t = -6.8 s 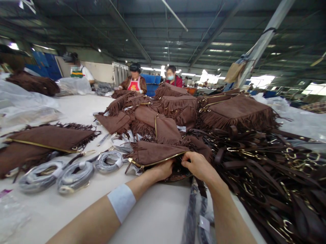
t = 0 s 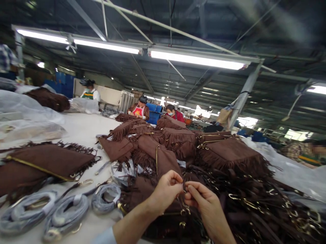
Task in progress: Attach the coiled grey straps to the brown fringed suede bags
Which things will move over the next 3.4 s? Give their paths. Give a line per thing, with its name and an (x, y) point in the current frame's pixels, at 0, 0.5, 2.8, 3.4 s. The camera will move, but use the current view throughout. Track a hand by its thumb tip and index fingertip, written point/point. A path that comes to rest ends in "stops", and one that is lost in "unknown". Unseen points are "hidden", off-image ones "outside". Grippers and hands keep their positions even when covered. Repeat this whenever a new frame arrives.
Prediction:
brown fringed suede bag: (147, 198) (147, 198) (160, 206) (156, 214)
coiled grey strap: (196, 229) (206, 243) hidden hidden
left hand: (183, 187)/(181, 182) (184, 191)/(183, 186) (159, 218)/(158, 220) (105, 242)/(106, 237)

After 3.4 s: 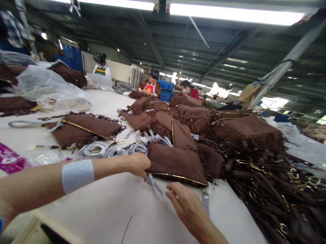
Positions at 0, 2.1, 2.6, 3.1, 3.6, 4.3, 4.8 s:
brown fringed suede bag: (176, 164) (90, 121) stops
left hand: (144, 173)/(143, 172) (149, 157)/(148, 154) (109, 142)/(115, 137) (72, 173)/(70, 162) (84, 173)/(92, 161) (83, 182)/(94, 175) (123, 177)/(130, 167)
right hand: (167, 192)/(166, 193) (161, 177)/(160, 182) unknown

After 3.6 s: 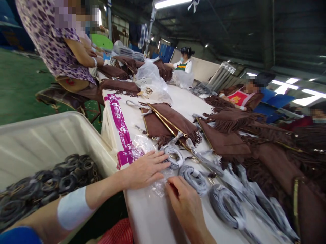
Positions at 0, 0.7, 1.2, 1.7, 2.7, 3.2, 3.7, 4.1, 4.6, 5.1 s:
brown fringed suede bag: (311, 210) (311, 210) (311, 210) (311, 210) (311, 210) (311, 210) (311, 210) (311, 210) (324, 230) (322, 187)
coiled grey strap: (227, 207) (227, 207) (227, 207) (227, 207) (234, 203) (244, 219) (250, 227) outside outside outside
left hand: (163, 177)/(171, 166) (163, 189)/(172, 187) outside/(234, 233) outside outside outside outside unknown
right hand: (169, 183)/(167, 187) (204, 204)/(200, 209) unknown

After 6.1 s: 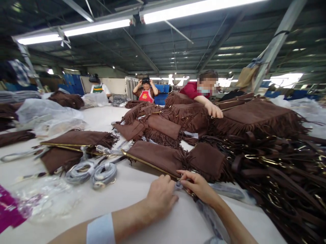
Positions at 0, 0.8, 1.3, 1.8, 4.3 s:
brown fringed suede bag: (158, 158) (162, 160) (163, 162) (159, 159) (154, 159)
coiled grey strap: (216, 236) (207, 234) stops
left hand: (176, 194)/(175, 188) (149, 166)/(150, 166) (158, 154)/(158, 155) (168, 164)/(176, 162) (171, 167)/(180, 167)
right hand: (181, 180)/(183, 186) (186, 178)/(189, 185) (185, 187)/(181, 191) (185, 182)/(183, 185) (174, 174)/(174, 177)

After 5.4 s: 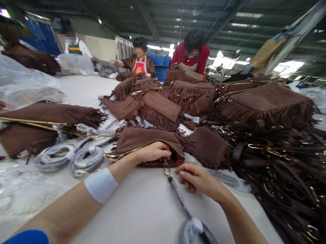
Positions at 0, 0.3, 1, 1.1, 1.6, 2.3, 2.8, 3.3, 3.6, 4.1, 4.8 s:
coiled grey strap: (195, 232) (195, 233) (193, 230) (192, 230) (191, 229) (192, 227) (193, 225) (193, 225) (194, 223) (195, 218) (193, 218)
left hand: (171, 156)/(169, 160) (171, 157)/(170, 160) (171, 160)/(170, 163) (170, 161)/(169, 163) (165, 179)/(169, 169) (165, 173)/(164, 170) (171, 173)/(167, 169) (170, 176)/(167, 171) (166, 175)/(175, 167) (170, 151)/(175, 153) (162, 152)/(163, 154)
right hand: (177, 173)/(178, 178) (169, 176)/(174, 182) (175, 184)/(169, 183) (174, 183)/(168, 181) (170, 182)/(166, 176) (177, 181)/(173, 172) (175, 169)/(170, 173) (175, 172)/(170, 176) (186, 162)/(183, 166) (184, 159)/(183, 164) (183, 157)/(180, 161)

